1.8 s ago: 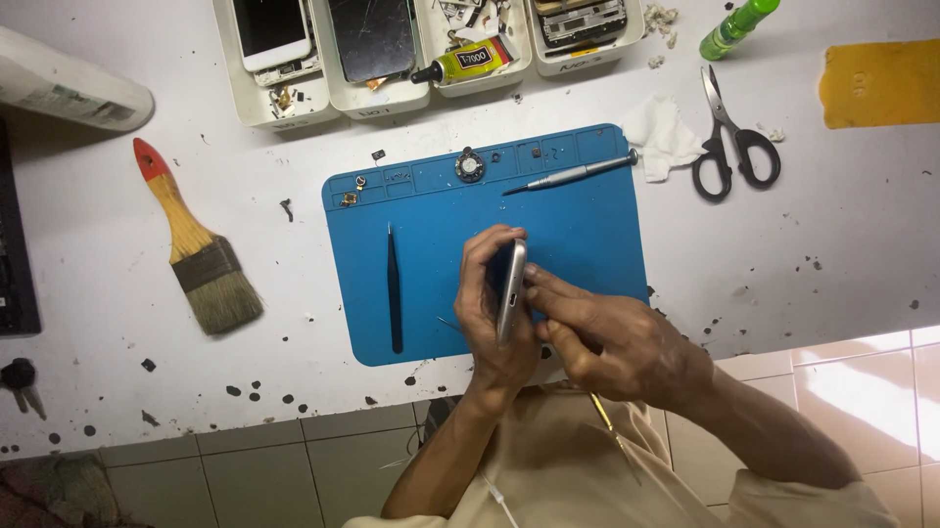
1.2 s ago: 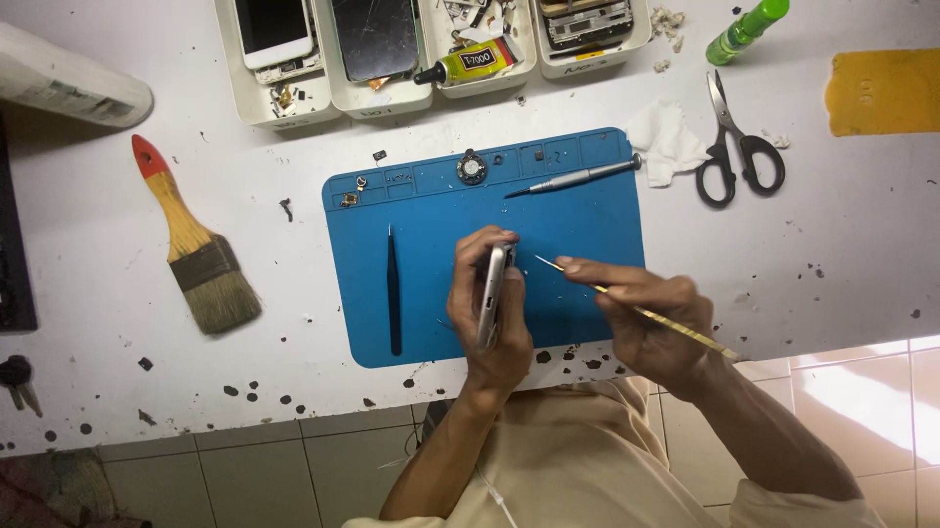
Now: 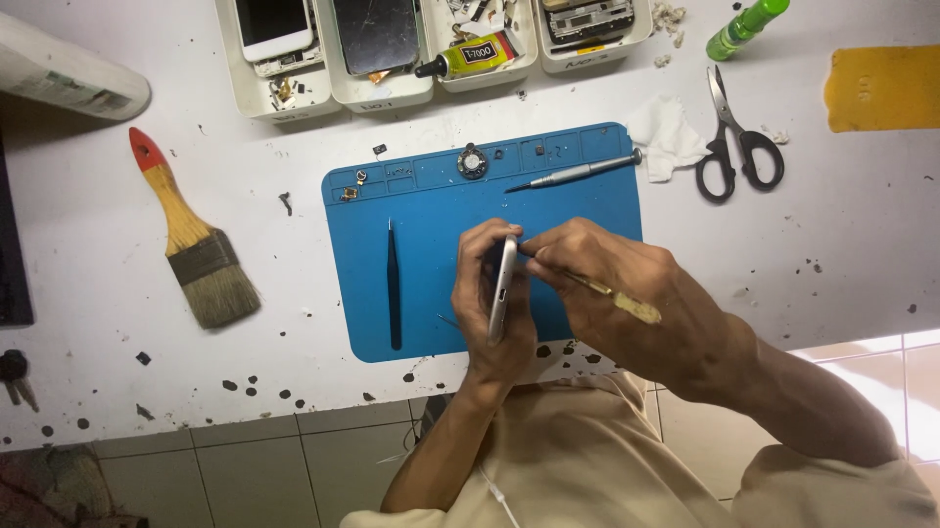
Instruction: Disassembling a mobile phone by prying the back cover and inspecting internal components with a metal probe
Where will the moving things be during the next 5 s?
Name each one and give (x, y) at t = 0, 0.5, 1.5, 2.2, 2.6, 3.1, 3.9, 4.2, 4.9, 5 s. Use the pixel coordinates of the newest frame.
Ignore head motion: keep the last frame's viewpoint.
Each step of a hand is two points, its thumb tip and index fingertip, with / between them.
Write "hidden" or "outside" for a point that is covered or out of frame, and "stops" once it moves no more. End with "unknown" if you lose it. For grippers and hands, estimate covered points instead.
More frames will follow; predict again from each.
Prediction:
silver smartphone with back cover off: (502, 289) (494, 284) (497, 288) (484, 291) (500, 293) (490, 284) (490, 283) (482, 273) (488, 278) (487, 280)
gold double-ended metal probe: (590, 283) (692, 266) (563, 356) (593, 350) (579, 327) (585, 249) (589, 159) (580, 259) (609, 349) (612, 352)
left hand: (522, 264)/(514, 237) (511, 258)/(511, 231) (507, 267)/(510, 234) (515, 273)/(495, 244) (523, 281)/(501, 238) (499, 283)/(504, 235) (505, 273)/(513, 243) (500, 267)/(510, 238) (510, 260)/(511, 240) (511, 263)/(511, 240)
right hand: (539, 277)/(539, 266) (620, 252)/(637, 240) (529, 313)/(521, 311) (541, 306)/(531, 310) (542, 313)/(533, 278) (537, 269)/(536, 250) (527, 220)/(547, 209) (529, 266)/(547, 272) (548, 303)/(552, 308) (549, 307)/(553, 311)

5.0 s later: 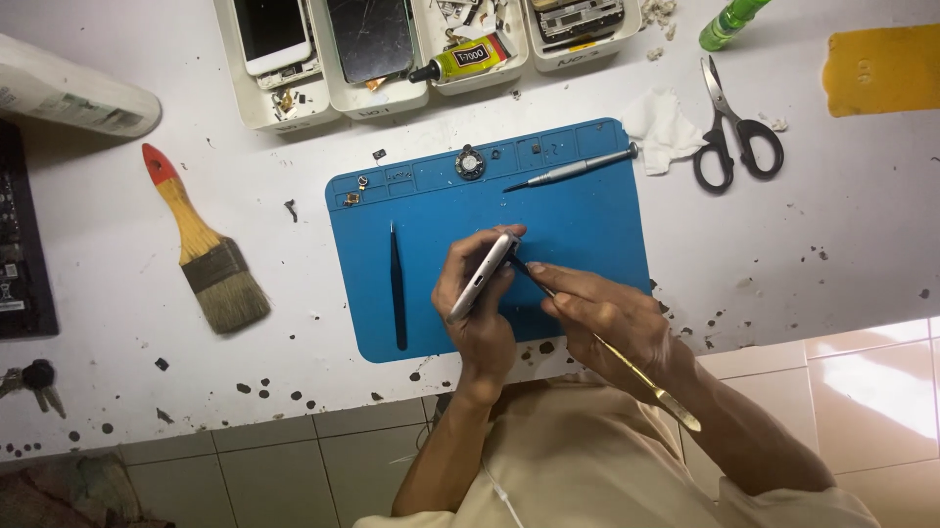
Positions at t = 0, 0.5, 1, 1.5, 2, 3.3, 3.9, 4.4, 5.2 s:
silver smartphone with back cover off: (483, 277) (480, 268) (477, 265) (465, 250) (490, 259) (497, 266) (502, 276) (504, 263) (518, 274)
gold double-ended metal probe: (605, 343) (595, 346) (685, 264) (671, 171) (732, 204) (711, 244) (685, 195) (643, 168) (609, 168)
left hand: (505, 259)/(505, 237) (503, 258)/(490, 227) (500, 252)/(476, 223) (493, 261)/(481, 214) (407, 227)/(505, 199) (424, 302)/(521, 224) (431, 294)/(517, 228) (433, 233)/(549, 229) (451, 232)/(554, 229)
right hand: (543, 301)/(546, 305) (550, 302)/(548, 302) (601, 256)/(605, 249) (616, 204)/(605, 187) (685, 222)/(679, 214) (659, 259)/(651, 253) (627, 226)/(622, 216) (609, 183)/(607, 195) (581, 191)/(584, 208)

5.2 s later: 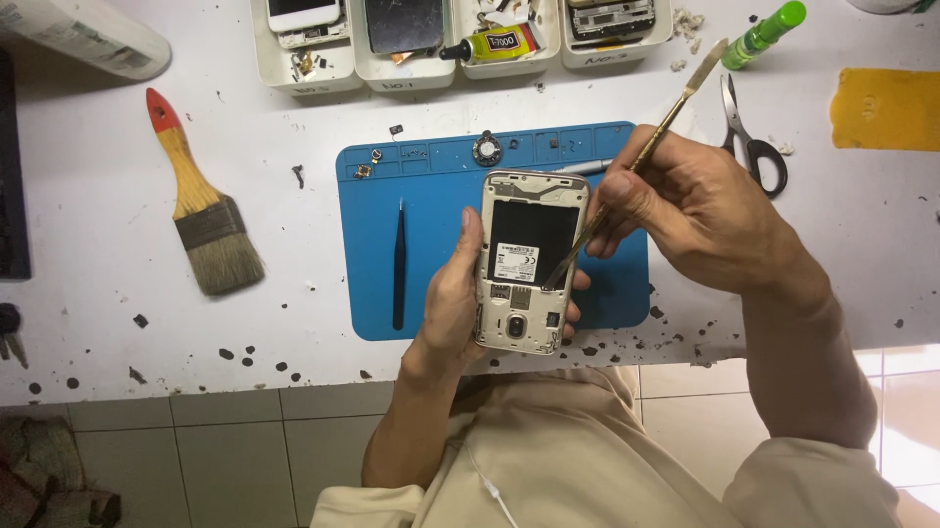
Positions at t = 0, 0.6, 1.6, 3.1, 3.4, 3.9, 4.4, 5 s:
silver smartphone with back cover off: (529, 263) (444, 243) (454, 239) (471, 238) (473, 232) (462, 238) (459, 236) (483, 219)
gold double-ended metal probe: (636, 164) (710, 311) (589, 348) (730, 279) (715, 296) (690, 293) (685, 244) (664, 227)
left hand: (468, 213)/(567, 222) (364, 242)/(478, 185) (379, 228)/(485, 183) (401, 223)/(496, 185) (401, 210)/(497, 178) (394, 222)/(486, 193) (399, 223)/(470, 179) (427, 216)/(485, 158)
right hand: (607, 184)/(605, 201) (678, 301)/(668, 289) (568, 357)/(556, 335) (698, 278)/(698, 269) (699, 301)/(682, 294) (676, 296)/(663, 292) (657, 272)/(661, 230) (660, 245)/(636, 208)

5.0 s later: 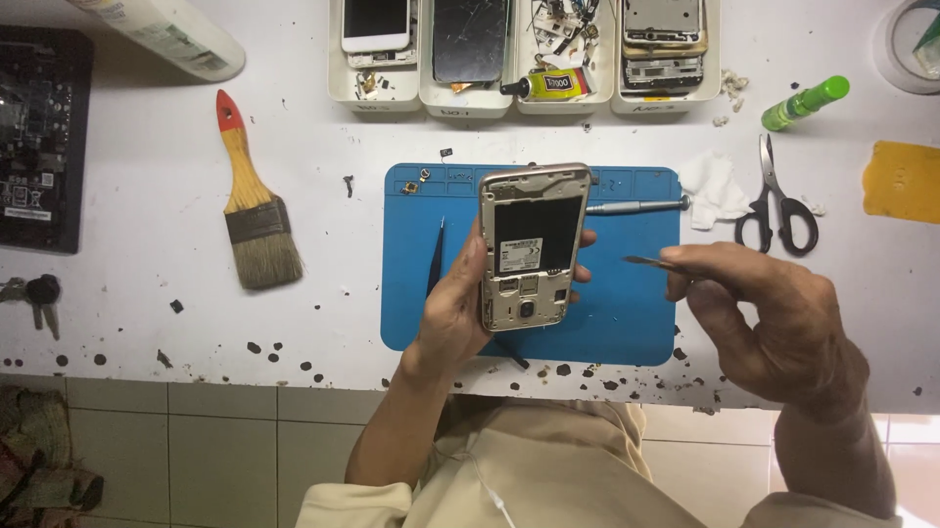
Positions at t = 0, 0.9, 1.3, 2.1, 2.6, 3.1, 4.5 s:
silver smartphone with back cover off: (532, 248) (570, 288) (574, 294) (565, 292) (571, 259) (577, 282) (583, 275)
gold double-ended metal probe: (705, 276) (652, 288) (653, 291) (662, 274) (670, 266) (687, 293) (661, 296)
left hand: (481, 240)/(538, 192) (490, 255)/(568, 268) (497, 261)/(577, 276) (580, 242)/(547, 291) (543, 291)/(566, 216) (540, 309)/(575, 237) (558, 312)/(585, 231)
right hand: (699, 292)/(680, 254) (632, 283)/(628, 286) (640, 283)/(629, 290) (599, 289)/(623, 240) (617, 269)/(622, 228) (692, 299)/(649, 269) (618, 303)/(624, 279)

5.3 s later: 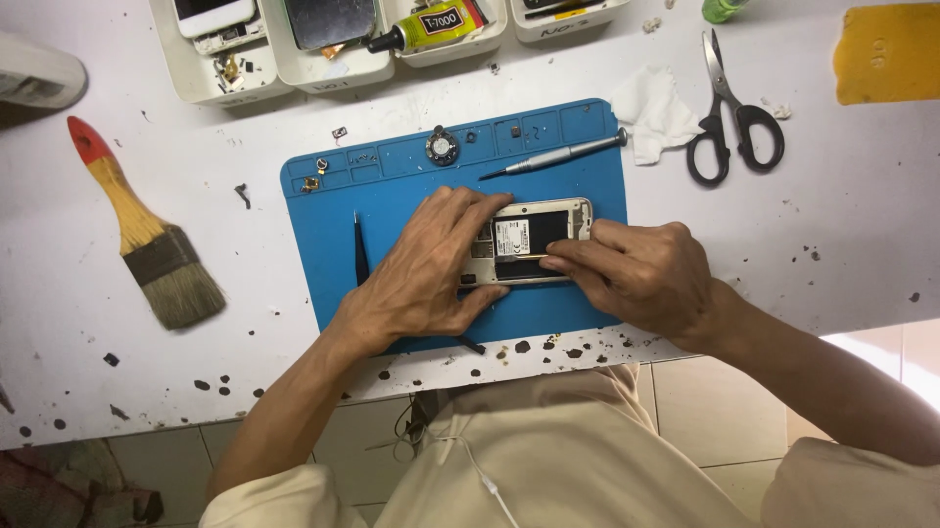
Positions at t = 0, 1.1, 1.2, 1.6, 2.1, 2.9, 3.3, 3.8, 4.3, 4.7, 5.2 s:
silver smartphone with back cover off: (517, 243) (519, 247) (519, 245) (519, 246) (516, 248) (514, 250) (517, 253) (532, 258) (534, 257) (525, 250) (442, 255)
gold double-ended metal probe: (602, 258) (594, 259) (595, 258) (592, 272) (594, 269) (587, 265) (576, 278) (579, 285) (583, 283) (579, 278) (544, 298)
left hand: (502, 287)/(516, 196) (505, 291)/(509, 209) (505, 291)/(509, 209) (509, 287)/(509, 207) (486, 292)/(503, 235) (489, 293)/(503, 227) (491, 294)/(501, 231) (499, 286)/(498, 238) (488, 284)/(469, 241) (491, 283)/(465, 219) (471, 299)/(377, 176)
right hand: (556, 252)/(555, 251) (532, 262)/(550, 255) (531, 263)/(548, 254) (527, 270)/(538, 261) (537, 268)/(543, 261) (530, 266)/(541, 261) (530, 277)/(543, 273) (552, 285)/(547, 278) (562, 281)/(539, 273) (550, 273)/(535, 266) (491, 293)/(495, 272)

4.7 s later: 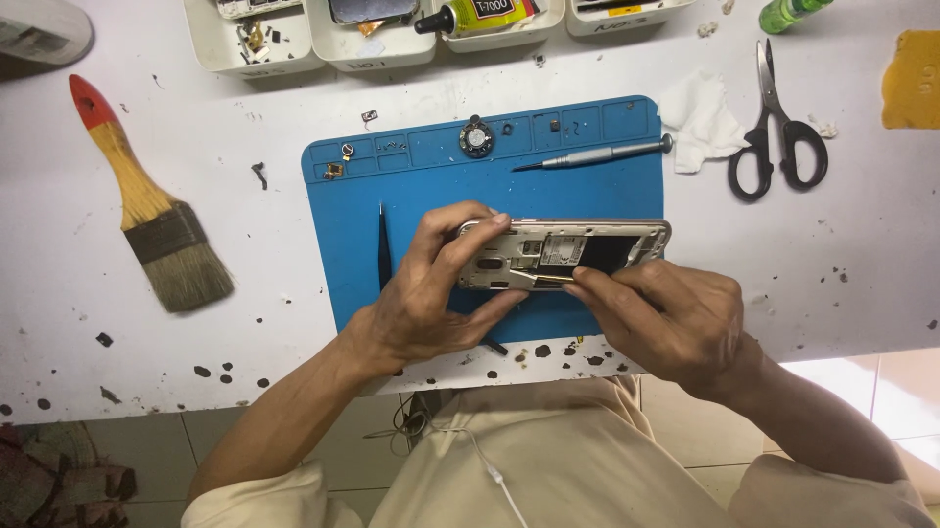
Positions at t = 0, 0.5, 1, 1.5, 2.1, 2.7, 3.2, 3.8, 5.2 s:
silver smartphone with back cover off: (562, 255) (493, 259) (473, 290) (493, 273) (531, 232) (529, 220) (533, 230) (530, 229) (533, 236)
gold double-ended metal probe: (617, 287) (581, 307) (571, 323) (583, 313) (587, 284) (587, 271) (599, 269) (596, 275) (596, 266)
left hand: (521, 286)/(506, 220) (516, 306)/(434, 171) (483, 310)/(457, 204) (493, 292)/(468, 156) (500, 240)/(438, 168) (503, 235)/(493, 223) (501, 263)/(503, 217) (502, 260)/(494, 216) (505, 269)/(512, 210)
right hand: (585, 281)/(571, 272) (525, 298)/(530, 276) (517, 309)/(523, 292) (532, 299)/(538, 278) (562, 255)/(540, 246) (564, 247)/(546, 233) (547, 262)/(556, 255) (549, 267)/(565, 269) (572, 264)/(566, 268)

